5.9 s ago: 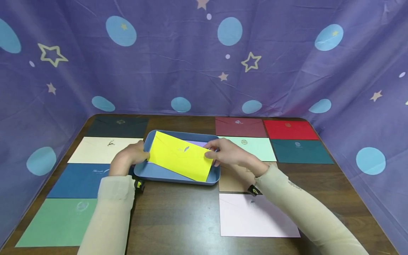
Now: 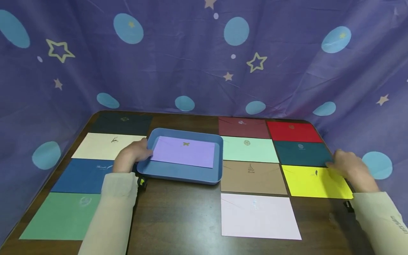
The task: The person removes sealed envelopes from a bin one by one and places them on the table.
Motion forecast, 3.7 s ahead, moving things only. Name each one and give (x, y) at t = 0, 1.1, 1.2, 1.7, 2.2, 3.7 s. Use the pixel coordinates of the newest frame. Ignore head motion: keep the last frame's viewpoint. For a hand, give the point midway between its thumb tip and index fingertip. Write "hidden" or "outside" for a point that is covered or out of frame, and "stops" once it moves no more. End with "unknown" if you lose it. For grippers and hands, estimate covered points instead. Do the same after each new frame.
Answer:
lavender envelope: (184, 152) (184, 152) (184, 152) (183, 152) (181, 158) (182, 162)

